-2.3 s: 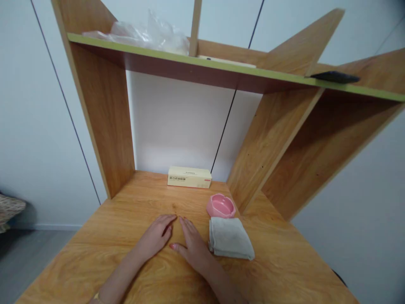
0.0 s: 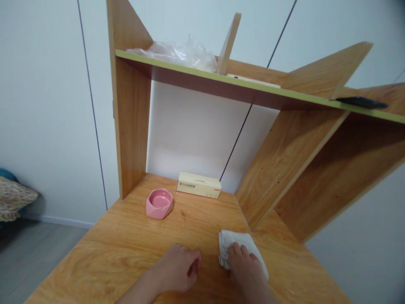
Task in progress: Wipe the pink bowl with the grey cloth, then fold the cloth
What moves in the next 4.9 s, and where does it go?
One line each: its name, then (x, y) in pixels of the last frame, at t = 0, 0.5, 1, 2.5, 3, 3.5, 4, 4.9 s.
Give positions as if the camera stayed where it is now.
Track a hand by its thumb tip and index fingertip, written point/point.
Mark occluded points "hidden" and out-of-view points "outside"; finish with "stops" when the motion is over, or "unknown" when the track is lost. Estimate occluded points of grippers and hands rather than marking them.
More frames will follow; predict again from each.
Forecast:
grey cloth: (240, 248) (169, 229) (149, 237) (149, 237) (149, 237) (149, 237) (202, 231) (214, 228)
right hand: (237, 259)/(230, 254) (161, 237)/(158, 235) (173, 217)/(175, 217) (219, 227)/(215, 227) (215, 227)/(211, 229) (163, 244)/(165, 230) (217, 239)/(213, 233) (218, 220)/(214, 219)

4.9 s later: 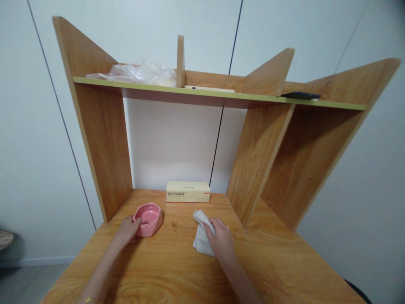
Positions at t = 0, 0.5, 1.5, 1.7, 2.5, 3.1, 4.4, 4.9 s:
pink bowl: (148, 220) (161, 216) (183, 228) (183, 228) (183, 228) (185, 229) (186, 233) (185, 226)
grey cloth: (204, 234) (203, 234) (206, 236) (206, 237) (204, 238) (198, 246) (201, 238) (199, 239)
left hand: (140, 216)/(141, 221) (155, 221)/(154, 225) (185, 242)/(179, 220) (183, 243)/(179, 222) (182, 242)/(178, 223) (185, 244)/(178, 222) (188, 246)/(178, 216) (186, 242)/(177, 224)
right hand: (207, 226)/(204, 225) (201, 230)/(198, 229) (193, 239)/(187, 239) (189, 242)/(182, 248) (189, 238)/(185, 244) (195, 235)/(199, 233) (199, 232)/(205, 213) unknown

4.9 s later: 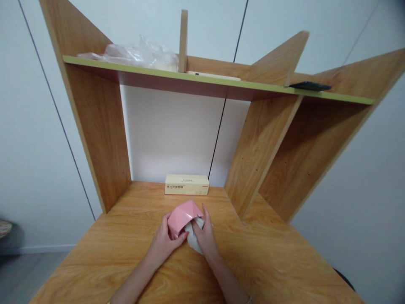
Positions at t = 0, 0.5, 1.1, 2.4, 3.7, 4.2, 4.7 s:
pink bowl: (184, 217) (183, 222) (186, 223) (183, 224) (193, 220) (187, 226) (187, 226)
grey cloth: (198, 230) (196, 231) (198, 233) (196, 238) (199, 245) (200, 244) hidden
left hand: (185, 232)/(176, 216) (184, 232)/(176, 222) (186, 234)/(179, 214) (185, 239)/(177, 212) (194, 242)/(180, 213) (187, 240)/(178, 217) (191, 240)/(176, 215)

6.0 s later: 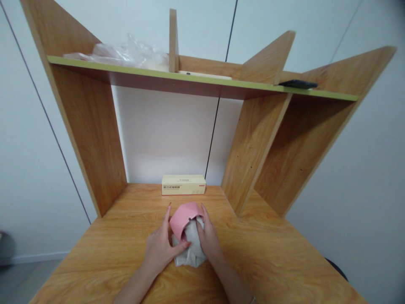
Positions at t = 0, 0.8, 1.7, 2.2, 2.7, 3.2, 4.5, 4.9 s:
pink bowl: (186, 220) (182, 231) (182, 226) (190, 215) (185, 220) (183, 229) (164, 213) (174, 212)
grey cloth: (192, 244) (192, 253) (190, 252) (190, 250) (191, 253) (193, 253) (188, 267) (188, 265)
left hand: (188, 240)/(171, 209) (185, 242)/(177, 216) (183, 239)/(172, 215) (182, 234)/(168, 205) (181, 239)/(170, 213) (182, 245)/(177, 215) (158, 213)/(163, 225) (167, 217)/(168, 216)
right hand: (198, 221)/(201, 206) (194, 227)/(202, 205) (194, 223)/(204, 203) (200, 217)/(209, 202) (192, 220)/(202, 203) (196, 223)/(201, 205) (188, 232)/(186, 232) (185, 209)/(183, 207)

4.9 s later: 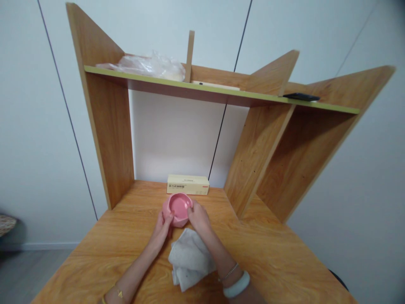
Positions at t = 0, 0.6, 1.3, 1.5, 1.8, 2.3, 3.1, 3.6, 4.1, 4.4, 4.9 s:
pink bowl: (178, 209) (217, 215) stops
grey cloth: (190, 259) (190, 259) (199, 256) (210, 255) (211, 256) (210, 251) (190, 277) (178, 273) (177, 260) stops
left hand: (173, 213)/(173, 212) (176, 218)/(180, 225) (176, 219)/(179, 219) (183, 229)/(184, 232) (185, 239)/(188, 243) (205, 295)/(216, 288) (159, 240)/(167, 241) (150, 224)/(155, 221) (144, 225)/(150, 223) (151, 234)/(158, 233) (146, 226)/(154, 215)
right hand: (189, 207)/(187, 205) (228, 212)/(228, 215) (221, 236)/(222, 240) (243, 239)/(245, 245) (260, 254)/(262, 245) (239, 278)/(214, 252) outside (202, 249)/(197, 247) (202, 238)/(198, 240) (204, 243)/(196, 244) (201, 230)/(201, 206)

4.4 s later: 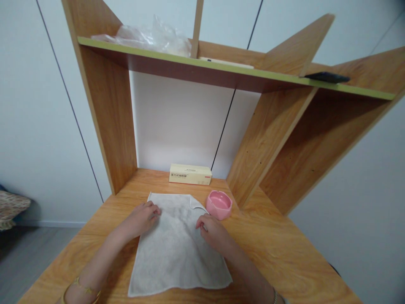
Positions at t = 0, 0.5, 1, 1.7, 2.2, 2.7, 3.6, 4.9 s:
grey cloth: (178, 244) (179, 242) (179, 242) (182, 242) (181, 234) (181, 233) (181, 241) (180, 254)
left hand: (153, 219)/(160, 218) (149, 212)/(157, 202) (151, 230)/(157, 219) (131, 279)/(134, 280) (140, 244)/(135, 254) (132, 262)/(140, 253) (135, 256)/(139, 244) (138, 241)/(140, 232)
right hand: (205, 230)/(197, 230) (202, 218)/(203, 195) (206, 222)/(196, 206) (225, 267)/(219, 266) (220, 246)/(219, 254) (235, 263)/(220, 244) (226, 252)/(219, 246) (229, 249)/(227, 249)

